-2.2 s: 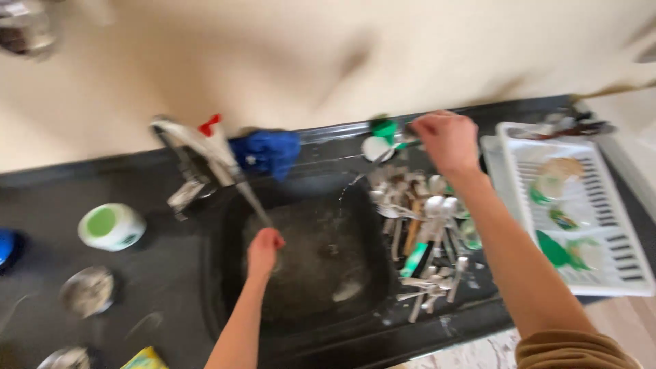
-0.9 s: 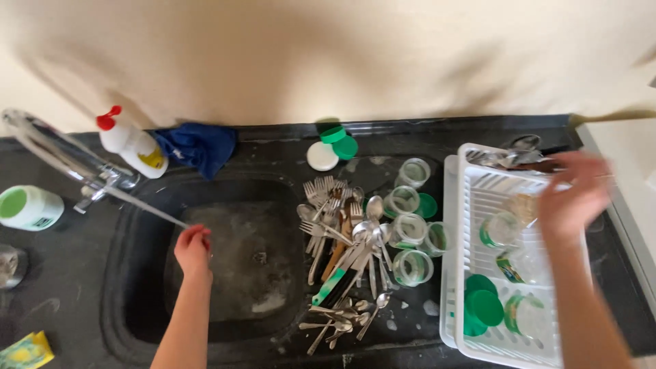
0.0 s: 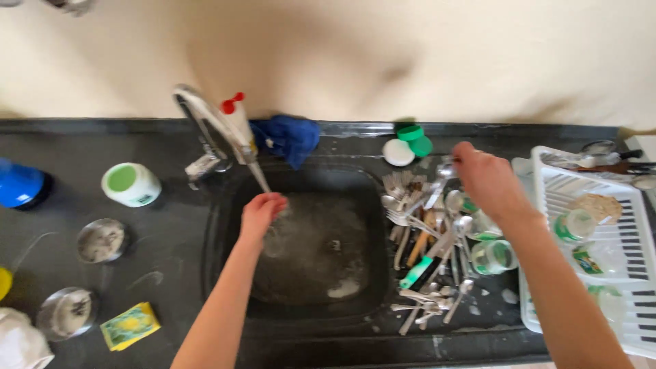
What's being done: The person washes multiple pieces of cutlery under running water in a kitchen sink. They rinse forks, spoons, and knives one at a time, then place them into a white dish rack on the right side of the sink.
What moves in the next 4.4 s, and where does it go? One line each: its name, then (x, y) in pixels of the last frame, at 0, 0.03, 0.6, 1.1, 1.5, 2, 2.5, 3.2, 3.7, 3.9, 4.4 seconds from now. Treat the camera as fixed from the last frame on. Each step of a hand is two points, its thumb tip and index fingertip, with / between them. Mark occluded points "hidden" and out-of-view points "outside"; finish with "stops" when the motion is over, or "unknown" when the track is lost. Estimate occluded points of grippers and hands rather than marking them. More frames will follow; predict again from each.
large metal spoon: (439, 182) (423, 182) (266, 180) (266, 191) (262, 191) (269, 186) (269, 198) (406, 155) outside outside (623, 170)
left hand: (275, 203)/(280, 196) (277, 200)/(282, 194) (258, 184)/(267, 193) (266, 190)/(267, 201) (258, 192)/(268, 210) (263, 190)/(272, 191) (274, 200)/(277, 206) (277, 191)/(287, 193) (304, 206)/(305, 204) (306, 223)/(311, 218) (301, 235)/(302, 231)
right hand: (457, 169)/(459, 164) (440, 168)/(443, 165) (252, 184)/(259, 176) (262, 186)/(270, 190) (246, 176)/(270, 186) (260, 198)/(265, 183) (265, 185)/(267, 181) (429, 142)/(430, 133) outside outside (643, 170)/outside

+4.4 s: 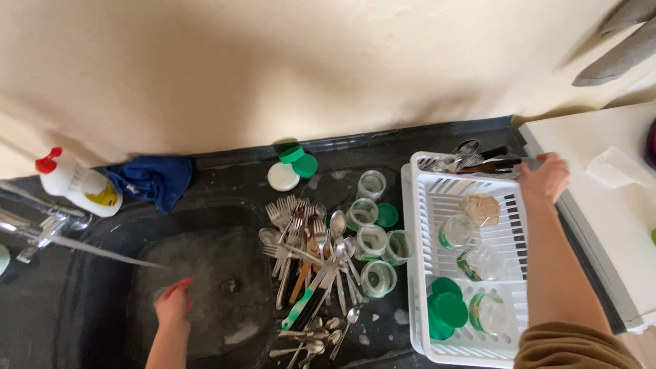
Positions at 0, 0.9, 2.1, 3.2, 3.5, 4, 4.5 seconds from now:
metal tablespoon: hidden (324, 219) (65, 256) (81, 254) (78, 248) (82, 245) (111, 272)
left hand: (186, 285)/(188, 280) (129, 249)/(137, 243) (69, 231)/(89, 264) (62, 252)/(95, 251) (62, 249)/(90, 250) (83, 242)/(98, 266) (106, 245)/(111, 257)
right hand: (521, 165)/(539, 161) (323, 209)/(324, 205) (32, 247)/(46, 247) (67, 252)/(71, 241) (61, 249)/(76, 241) (72, 244)/(85, 246) (101, 258)/(101, 259)

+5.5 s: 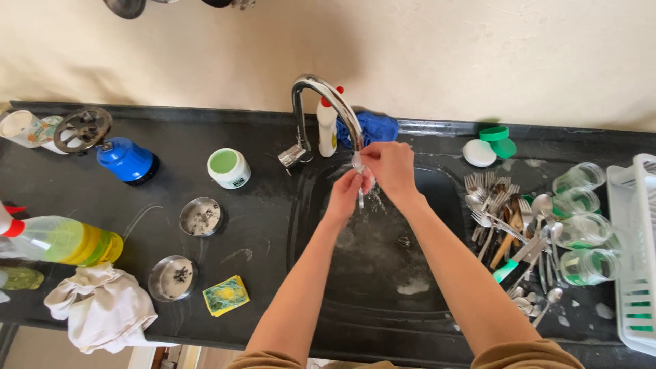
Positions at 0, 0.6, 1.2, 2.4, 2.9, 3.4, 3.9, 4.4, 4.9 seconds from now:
metal tablespoon: (360, 179) (437, 150) outside hidden hidden hidden hidden hidden hidden
metal tablespoon: (480, 209) (480, 209) (480, 209) (474, 212) (431, 197) (359, 205) (359, 202) (349, 174) (351, 175)
left hand: (362, 174)/(369, 186) (371, 204)/(376, 212) (394, 232)/(402, 235) (351, 191)/(355, 186) (376, 186)/(379, 183) (348, 163)/(367, 177) (340, 153)/(378, 164) (335, 159)/(352, 172) (339, 168)/(351, 174)
right hand: (362, 157)/(361, 156) (459, 134)/(461, 127) outside (484, 230)/(489, 221) (428, 197)/(428, 196) (355, 202)/(354, 201) (359, 174)/(362, 168) (352, 159)/(355, 171) (352, 164)/(351, 167)

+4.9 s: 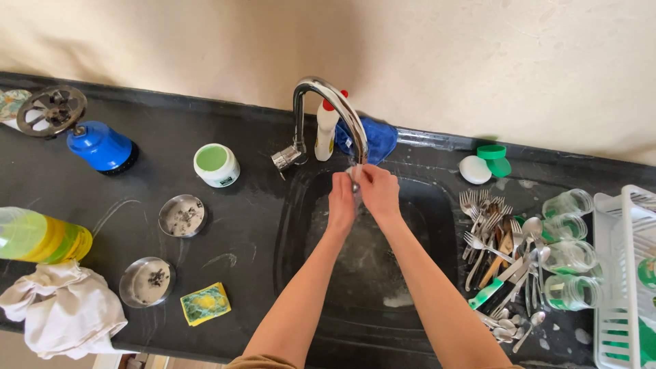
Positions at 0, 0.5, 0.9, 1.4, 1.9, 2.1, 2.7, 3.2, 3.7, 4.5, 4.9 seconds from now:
metal tablespoon: (355, 182) (356, 185) (358, 182) (363, 180) (409, 149) (465, 148) outside outside outside hidden hidden
metal fork: (486, 247) (486, 247) (486, 247) (486, 247) (486, 247) (486, 247) (486, 247) (486, 247) (486, 247) (514, 224) (356, 191)
left hand: (343, 174)/(353, 180) (340, 174)/(356, 193) (345, 167)/(361, 195) (362, 182)/(361, 203) (345, 216)/(351, 226) (347, 209)/(355, 217) (352, 214)/(359, 215) (372, 243)/(378, 238) (383, 245)/(388, 239) (348, 218)/(357, 212) (347, 185)/(352, 182)
right hand: (357, 171)/(355, 174) (358, 183)/(359, 169) (352, 175)/(363, 181) (370, 165)/(368, 163) (439, 123)/(438, 117) (496, 133)/(494, 124) outside outside outside (510, 208)/(515, 202) (364, 180)/(362, 179)

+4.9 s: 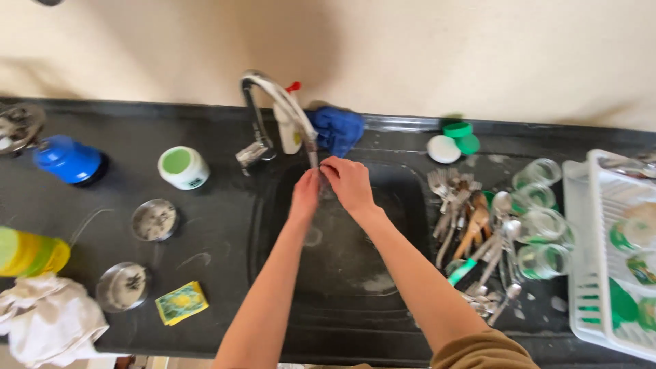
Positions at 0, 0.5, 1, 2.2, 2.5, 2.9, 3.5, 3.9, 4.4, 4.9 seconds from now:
metal fork: (321, 179) (314, 171) (315, 173) (629, 173) outside outside outside hidden hidden hidden
metal fork: hidden hidden hidden hidden hidden hidden (467, 196) (440, 204) (314, 172) (300, 179)
left hand: (315, 175)/(321, 171) (312, 173)/(323, 186) (315, 185)/(323, 195) (348, 215)/(353, 216) (376, 222)/(384, 222) (383, 226)/(390, 225) (425, 210)/(425, 207) (350, 193)/(358, 187) (313, 170)/(321, 171) (305, 173)/(315, 196)
right hand: (325, 167)/(324, 166) (303, 160)/(313, 166) (315, 156)/(321, 163) outside outside outside (475, 202)/(477, 188) (445, 175)/(445, 170) (312, 164)/(314, 159) (299, 165)/(291, 166)

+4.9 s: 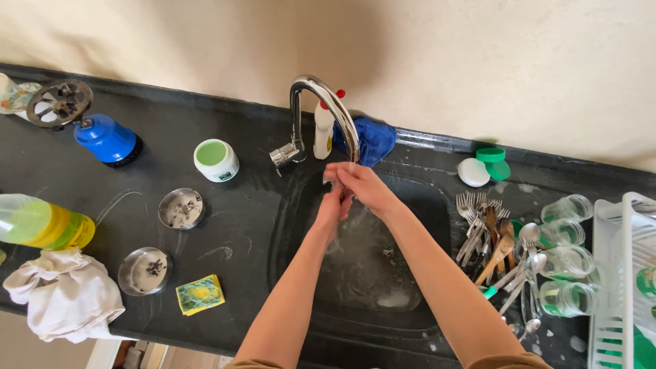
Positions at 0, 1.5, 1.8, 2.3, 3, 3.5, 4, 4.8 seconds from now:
metal fork: (334, 184) (354, 182) (344, 172) (342, 180) (343, 183) (350, 181) (368, 179) outside
left hand: (338, 179)/(345, 203) (332, 211)/(342, 207) (345, 183)/(352, 184) (342, 188)/(348, 195) (342, 175)/(349, 201) (348, 191)/(359, 195) (355, 201)/(364, 208) (373, 242)/(382, 245)
right hand: (338, 171)/(328, 171) (364, 148)/(364, 152) (341, 173)/(343, 164) (338, 166)/(345, 181) (343, 163)/(349, 178) (350, 168)/(350, 165) (381, 152)/(382, 148) outside

